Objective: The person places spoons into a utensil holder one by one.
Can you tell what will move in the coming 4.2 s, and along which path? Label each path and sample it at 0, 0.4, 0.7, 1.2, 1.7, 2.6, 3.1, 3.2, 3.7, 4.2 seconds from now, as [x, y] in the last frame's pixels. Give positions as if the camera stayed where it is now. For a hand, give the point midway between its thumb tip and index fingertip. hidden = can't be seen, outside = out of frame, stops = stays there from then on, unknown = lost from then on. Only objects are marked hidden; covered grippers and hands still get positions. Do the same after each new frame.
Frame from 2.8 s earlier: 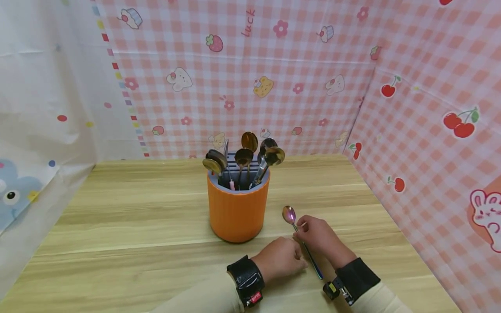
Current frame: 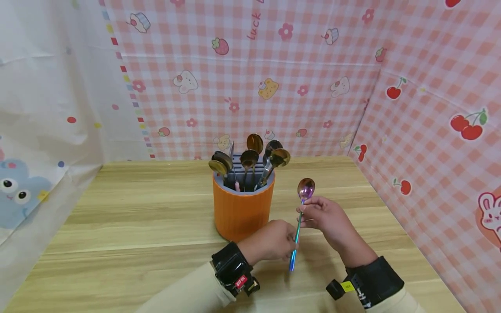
iridescent metal spoon: [299, 224] [301, 210] [299, 199] [288, 181] [265, 157] [249, 149] [249, 167] stops
left hand: [294, 243] [296, 232] [294, 224] [281, 211] [259, 188] [247, 171] [242, 174] [242, 173] [231, 172] [213, 179]
right hand: [297, 204] [300, 190] [298, 178] [287, 162] [265, 139] [245, 133] [245, 137] [246, 135] [248, 140] [251, 187]

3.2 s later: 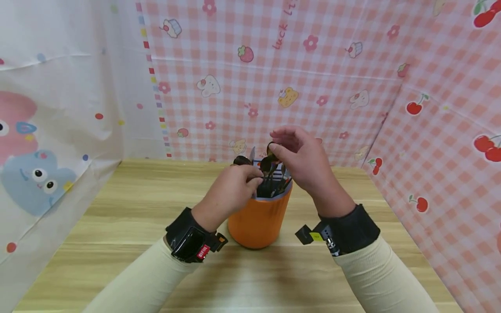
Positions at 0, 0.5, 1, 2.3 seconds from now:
iridescent metal spoon: [269, 173] [269, 172] [269, 173] [302, 167]
orange utensil holder: [258, 214] [258, 214] [258, 214] [288, 204]
left hand: [262, 178] [253, 176] [234, 182] [266, 199]
right hand: [270, 141] [273, 147] [271, 193] [302, 201]

